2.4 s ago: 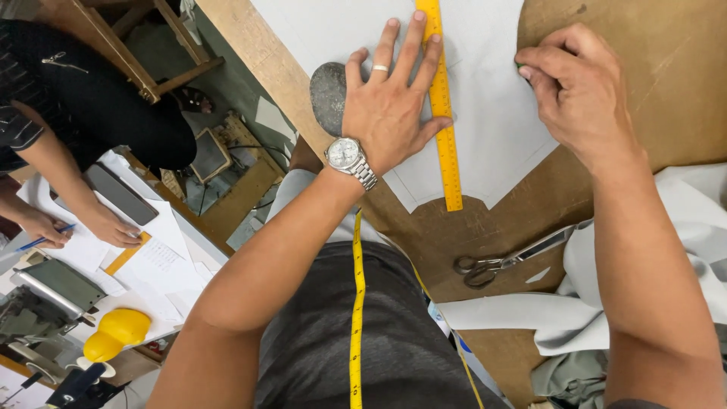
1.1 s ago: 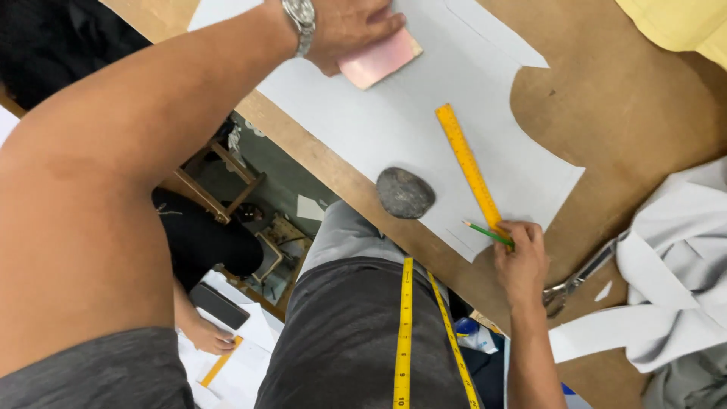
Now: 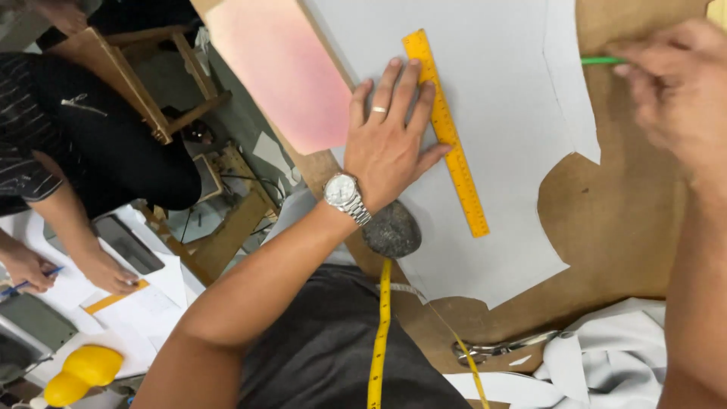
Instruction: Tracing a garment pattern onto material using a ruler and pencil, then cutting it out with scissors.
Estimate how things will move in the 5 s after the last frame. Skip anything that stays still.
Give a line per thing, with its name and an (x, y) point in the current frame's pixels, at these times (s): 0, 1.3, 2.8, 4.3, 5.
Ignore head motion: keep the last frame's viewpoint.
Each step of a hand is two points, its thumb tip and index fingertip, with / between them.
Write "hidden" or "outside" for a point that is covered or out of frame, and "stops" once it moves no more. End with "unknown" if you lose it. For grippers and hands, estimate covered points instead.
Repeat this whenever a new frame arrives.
green pencil: (608, 60) (550, 70) hidden outside hidden
light grey fabric pattern piece: (477, 114) (473, 119) (471, 123) (460, 67) (462, 57)
left hand: (449, 145)/(428, 85) (455, 149)/(441, 80) (438, 155)/(418, 88) (409, 52)/outside (417, 44)/outside
right hand: (631, 58)/(612, 39) (557, 65)/(548, 67) (547, 70)/(530, 79) outside outside

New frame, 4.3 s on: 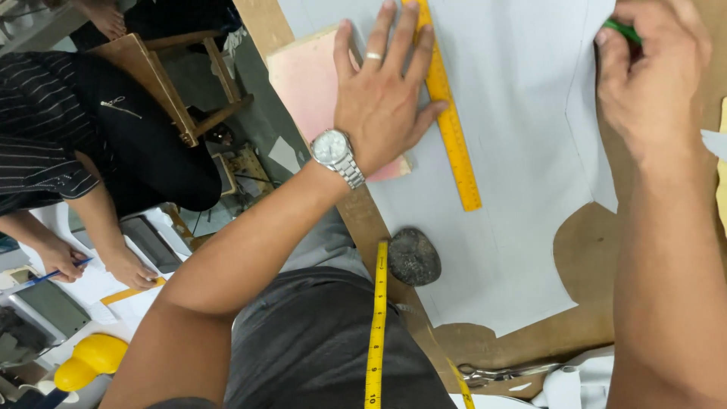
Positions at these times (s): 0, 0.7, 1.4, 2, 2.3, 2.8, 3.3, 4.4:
yellow plastic ruler: (444, 102) (444, 102) (444, 102) (444, 102) (444, 102) (444, 102) (429, 103) (662, 49)
green pencil: (621, 30) hidden hidden (544, 236) (520, 300) (436, 293) (443, 149) (557, 156)
light grey fabric pattern piece: (488, 114) (492, 107) (491, 105) (472, 139) stops
left hand: (445, 101)/(427, 29) (453, 94)/(428, 15) (450, 94)/(427, 14) (446, 86)/(435, 1) (442, 16)/outside (454, 8)/outside (445, 3)/outside outside
right hand: (617, 33)/(610, 31) outside/(587, 11) (585, 3)/(582, 8) (537, 242)/(564, 224) (514, 299)/(529, 289) (432, 283)/(448, 275) (442, 170)/(459, 153) (543, 164)/(557, 170)

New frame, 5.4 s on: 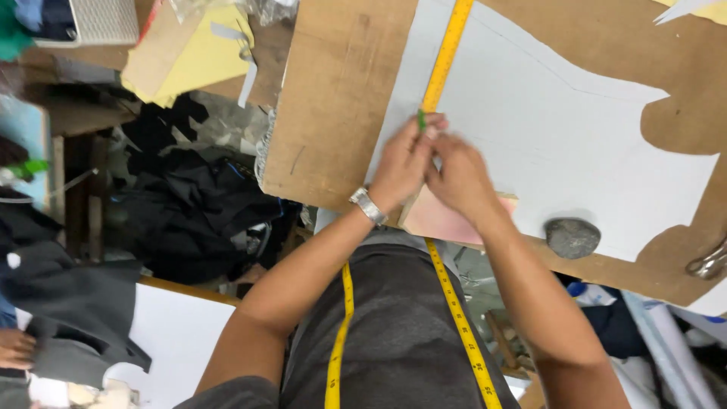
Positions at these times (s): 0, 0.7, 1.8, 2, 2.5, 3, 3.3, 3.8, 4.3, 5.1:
yellow plastic ruler: (445, 57) (424, 100) (425, 101) (425, 102) (428, 108) (418, 141) (412, 160) (412, 135) (411, 141) (414, 143)
green pencil: (421, 120) (368, 128) (368, 104) (368, 99) (393, 104) (392, 122) (391, 132) (378, 139) (380, 146) (388, 145)
light grey fabric pattern piece: (534, 142) (534, 142) (534, 142) (534, 142) (541, 129) (548, 137) (547, 138) (530, 141) stops
left hand: (432, 129)/(444, 115) (361, 145)/(360, 121) (409, 110)/(406, 102) (351, 124)/(362, 104) (380, 125)/(391, 103) (408, 50)/(419, 50) (371, 148)/(386, 133) (371, 145)/(381, 133) (375, 150)/(384, 134) (377, 161)/(385, 141)
right hand: (423, 159)/(424, 151) (415, 129)/(444, 52) (416, 128)/(443, 53) (419, 136)/(434, 59) (418, 130)/(436, 77) (440, 134)/(441, 82) (430, 131)/(438, 68) (401, 172)/(424, 101) (403, 172)/(423, 106) (415, 171)/(418, 129)

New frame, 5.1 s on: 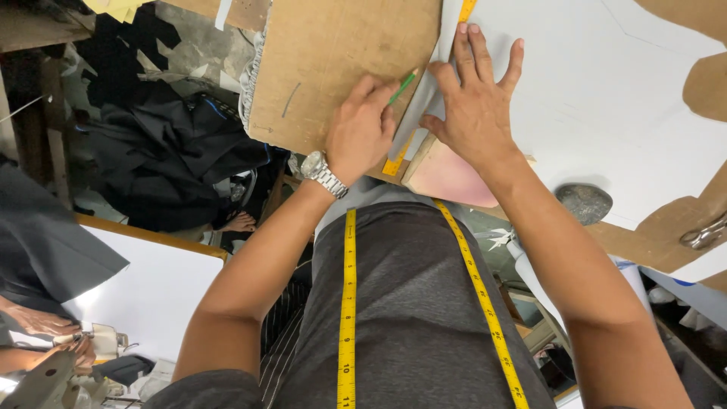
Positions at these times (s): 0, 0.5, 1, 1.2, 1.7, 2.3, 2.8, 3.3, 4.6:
yellow plastic ruler: (429, 89) (434, 74) (441, 56) (429, 64) (423, 72) (423, 72) (423, 72) hidden hidden
green pencil: (401, 90) (396, 112) (359, 174) (401, 168) (450, 209) (465, 270) (510, 264) (544, 361) (556, 362)
light grey fabric pattern piece: (579, 97) (583, 96) (600, 105) (440, 114) (440, 114) (440, 114) (440, 114) hidden hidden
left hand: (386, 108)/(397, 83) (376, 136)/(394, 113) (343, 187)/(359, 170) (407, 184)/(399, 161) (453, 220)/(446, 205) (476, 301)/(467, 283) (520, 323)/(507, 306) (541, 395)/(544, 385) (567, 372)/(546, 367)
right hand: (426, 122)/(437, 71) (444, 108)/(443, 74) (430, 113)/(445, 45) (418, 116)/(437, 31) (462, 222)/(437, 207) (463, 252)/(458, 246) (508, 223)/(499, 220) (542, 341)/(531, 332) (548, 350)/(545, 353)

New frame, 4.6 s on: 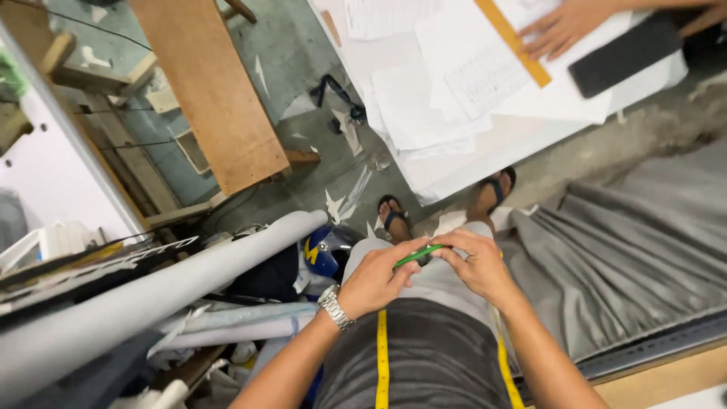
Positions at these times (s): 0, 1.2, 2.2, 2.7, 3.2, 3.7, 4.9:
green pencil: (419, 254) (395, 258) (377, 257) (378, 260) (379, 262) (378, 264) (501, 280)
left hand: (409, 266)/(428, 240) (394, 270)/(395, 276) (380, 273)/(382, 277) (377, 279)/(381, 281) (379, 279)/(380, 284) (378, 281)/(380, 286) (473, 301)/(463, 312)
right hand: (436, 251)/(430, 244) (426, 270)/(431, 266) (427, 271)/(433, 267) (429, 274)/(434, 270) (427, 274)/(432, 271) (426, 274)/(432, 271) (492, 263)/(478, 273)

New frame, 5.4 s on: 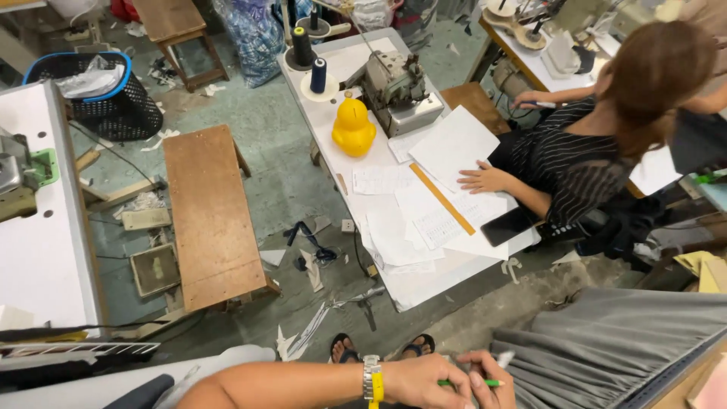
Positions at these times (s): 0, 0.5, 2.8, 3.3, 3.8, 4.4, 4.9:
green pencil: (471, 383) outside hidden hidden hidden outside outside
left hand: (469, 397)/(462, 406) outside unknown

